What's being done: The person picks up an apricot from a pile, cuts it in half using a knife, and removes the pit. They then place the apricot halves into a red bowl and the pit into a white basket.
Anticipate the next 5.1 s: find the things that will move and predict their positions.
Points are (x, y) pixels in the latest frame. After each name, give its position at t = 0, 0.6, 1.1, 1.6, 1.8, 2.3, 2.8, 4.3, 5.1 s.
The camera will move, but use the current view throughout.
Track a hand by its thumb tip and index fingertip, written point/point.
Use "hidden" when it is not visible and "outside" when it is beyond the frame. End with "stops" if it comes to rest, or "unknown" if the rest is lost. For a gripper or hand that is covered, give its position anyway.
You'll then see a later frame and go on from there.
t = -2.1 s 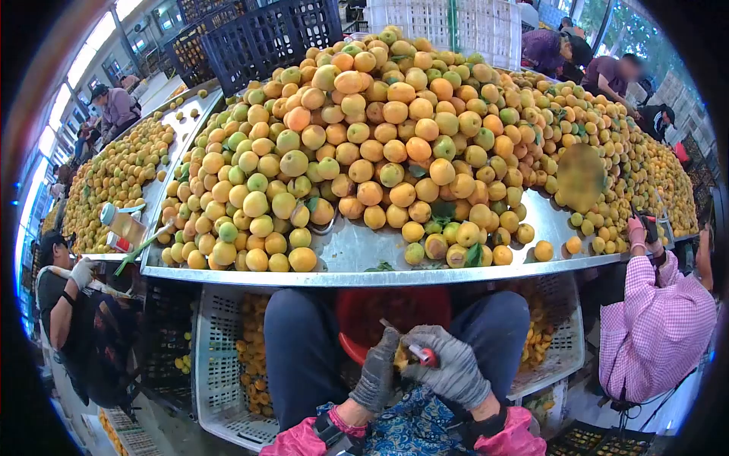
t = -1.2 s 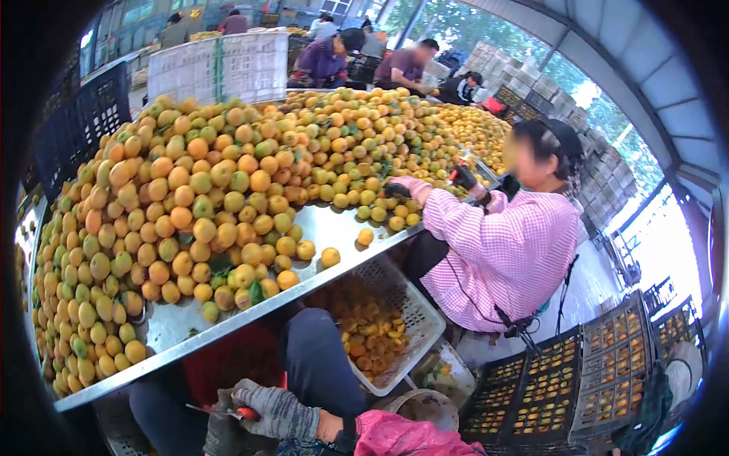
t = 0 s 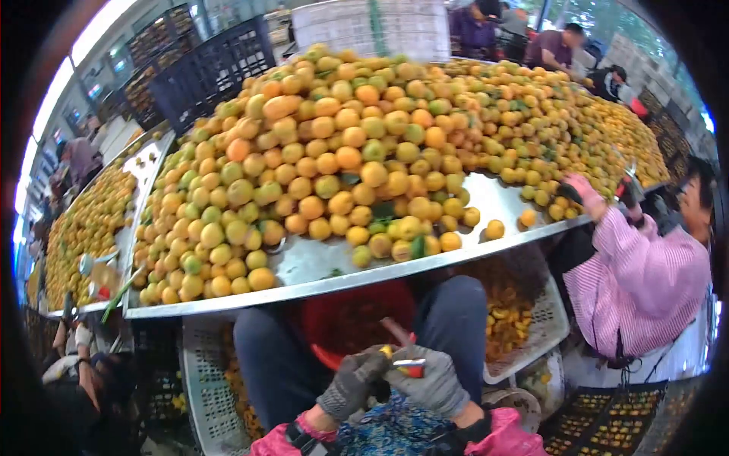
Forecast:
red-handled curved knife: (407, 351) (545, 378) (527, 413) (501, 384) (433, 338) (381, 311) (397, 307) (391, 341) (359, 314)
yellow apricot: (386, 352) (334, 367) (247, 371) (230, 392) hidden hidden hidden hidden hidden
orange apricot: (311, 207) (311, 207) (311, 207) (311, 207) (311, 207) (311, 207) (309, 226) (364, 344) (373, 318)
left hand: (383, 357)/(395, 359) (315, 356)/(351, 353) (227, 360)/(256, 354) (230, 389)/(223, 383) (230, 371)/(225, 366) (312, 217)/(314, 197) (306, 223)/(300, 200) (362, 347)/(359, 318) (376, 331)/(342, 306)
right hand: (389, 372)/(391, 359) (525, 388)/(531, 381) (516, 413)/(522, 404) (471, 377)/(475, 364) (417, 356)/(415, 345) (382, 327)/(382, 317) (404, 318)/(395, 314) (391, 354)/(388, 337) (365, 342)/(366, 312)

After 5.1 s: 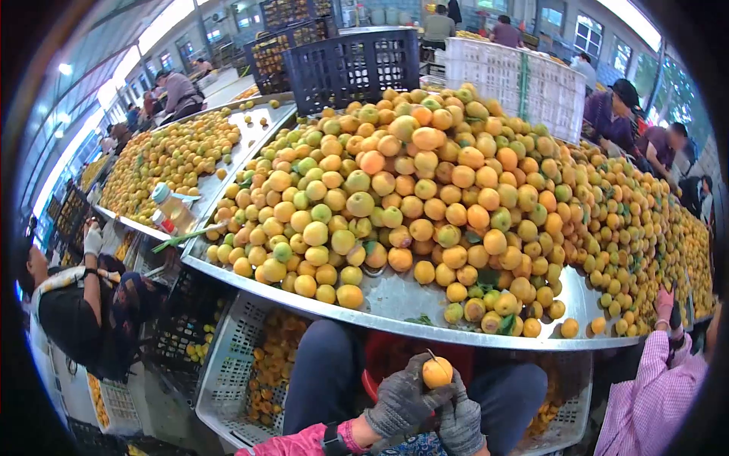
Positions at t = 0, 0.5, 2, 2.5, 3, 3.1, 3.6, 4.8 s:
red-handled curved knife: (442, 372) (434, 378) (449, 395) (475, 375) (468, 372) (467, 368) (482, 358) (456, 365)
orange apricot: (437, 372) (432, 379) (406, 406) (419, 436) (418, 436) (416, 432) (412, 438) (278, 364)
left hand: (451, 392)/(429, 358) (440, 392)/(430, 366) (404, 392)/(422, 391) (436, 432)/(442, 416) (435, 432)/(441, 421) (431, 426)/(437, 418) (415, 412)/(423, 418) (295, 336)/(291, 324)
right hand: (437, 398)/(449, 372) (435, 398)/(444, 361) (435, 404)/(437, 387) (463, 363)/(453, 359) (473, 353)/(455, 352) (474, 350)/(456, 349) (478, 343)/(465, 343) (446, 377)/(446, 360)

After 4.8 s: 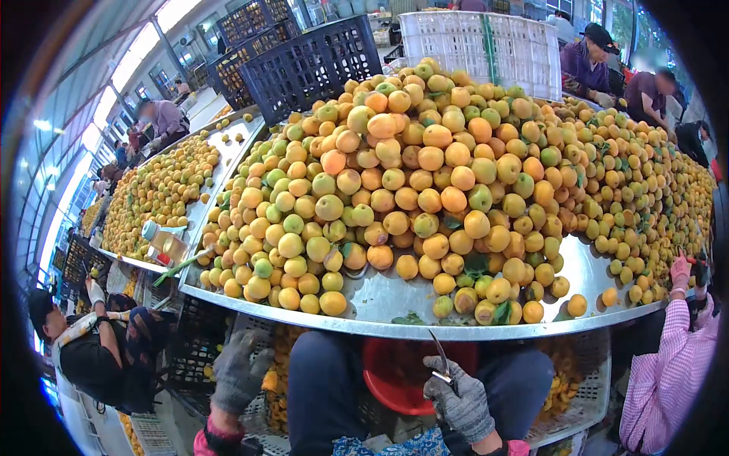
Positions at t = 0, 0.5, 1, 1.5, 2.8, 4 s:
red-handled curved knife: (442, 367) (477, 347) (478, 340) (455, 377) (425, 384) (449, 360)
orange apricot: hidden hidden (445, 306) (432, 365) (418, 383) (420, 422)
left hand: (273, 353)/(269, 342) (446, 242)/(421, 255) (455, 315)/(443, 293) (431, 372)/(436, 352) (434, 404)/(413, 374) (427, 435)/(435, 411)
right hand: (431, 382)/(432, 362) (467, 362)/(464, 349) (469, 353)/(462, 349) (442, 387)/(444, 378) (424, 405)/(438, 364) (447, 368)/(438, 353)

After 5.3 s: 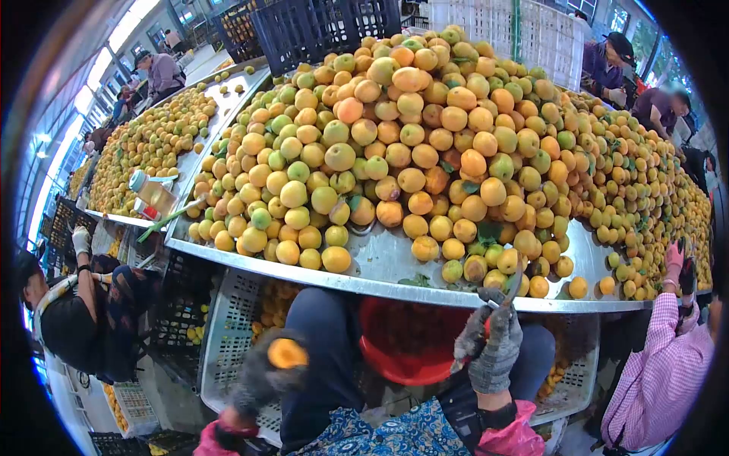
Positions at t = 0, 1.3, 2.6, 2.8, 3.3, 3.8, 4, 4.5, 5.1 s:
red-handled curved knife: (501, 306) (516, 339) outside outside outside outside (543, 442) (487, 402) (462, 400)
yellow-orange apricot: (425, 249) (514, 333) outside outside outside outside outside (473, 384) (452, 385)
left hand: (306, 372)/(300, 344) (488, 357)/(489, 319) outside outside outside outside/(558, 445) outside/(542, 420) (464, 387)/(468, 360) (449, 406)/(465, 365)
right hand: (506, 310)/(483, 296) (497, 347)/(505, 328) outside outside outside outside (523, 445)/(531, 436) (473, 409)/(479, 394) (444, 406)/(450, 384)

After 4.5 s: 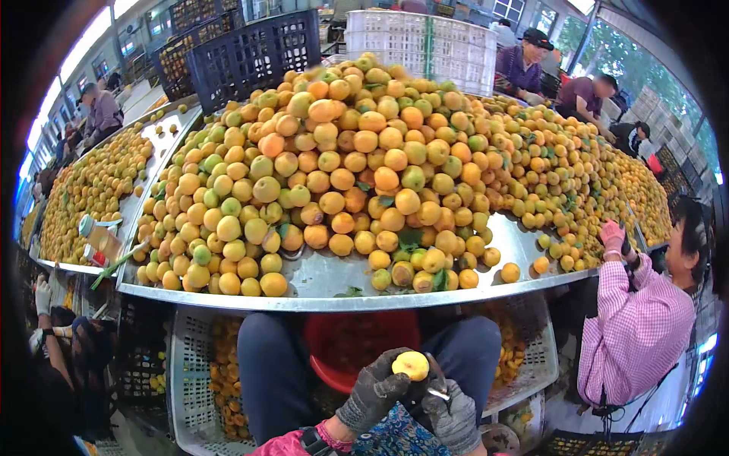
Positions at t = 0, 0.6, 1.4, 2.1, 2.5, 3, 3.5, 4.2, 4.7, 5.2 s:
red-handled curved knife: (440, 388) (414, 389) (405, 365) (384, 360) (374, 361) (386, 382) (377, 368) (398, 339) (389, 350) (375, 366)
yellow-orange apricot: (410, 366) (396, 374) (397, 356) (384, 361) (375, 362) (371, 375) (365, 368) (369, 350) (372, 362) (342, 378)
left hand: (410, 376)/(410, 354) (398, 393)/(406, 356) (386, 369)/(375, 325) (395, 372)/(386, 354) (384, 373)/(376, 359) (365, 362)/(374, 363) (360, 370)/(354, 349) (339, 340)/(365, 332) (199, 364)/(205, 348) (333, 372)/(350, 358)
right hand: (428, 396)/(431, 383) (398, 397)/(399, 377) (395, 379)/(407, 341) (387, 378)/(389, 343) (375, 379)/(377, 340) (378, 386)/(375, 361) (365, 374)/(365, 356) (390, 335)/(371, 349) (392, 348)/(358, 362) (355, 375)/(352, 375)

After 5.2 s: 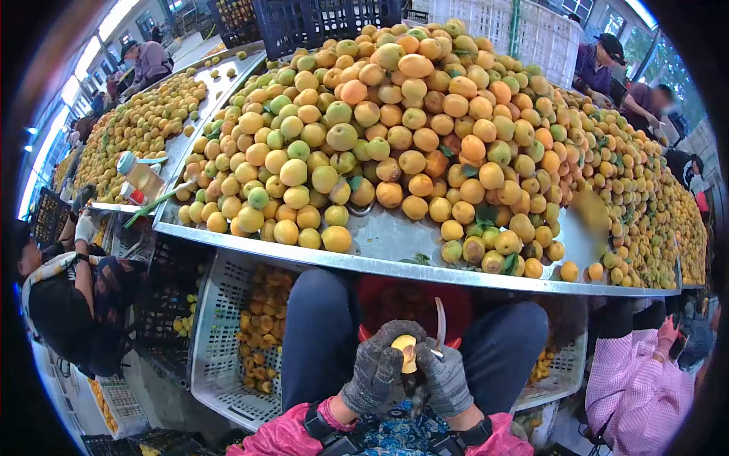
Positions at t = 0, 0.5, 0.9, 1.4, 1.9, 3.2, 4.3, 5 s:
red-handled curved knife: (439, 344) (420, 367) (447, 362) (433, 355) (440, 350) (453, 323) (432, 337) (433, 340)
yellow-orange apricot: (404, 352) (392, 357) (421, 359) (407, 354) (405, 349) hidden hidden (410, 359)
left hand: (402, 347)/(417, 332) (388, 330)/(415, 348) (444, 379)/(457, 352) (432, 355)/(434, 348) (421, 349)/(428, 343) (423, 366)/(432, 365) (413, 358)/(414, 351) (403, 352)/(419, 340)
right hand: (418, 351)/(411, 350) (409, 362)/(408, 345) (430, 366)/(420, 347) (416, 359)/(412, 355) (419, 350)/(416, 343) (426, 325)/(422, 326) (413, 344)/(413, 338) (412, 361)/(415, 345)

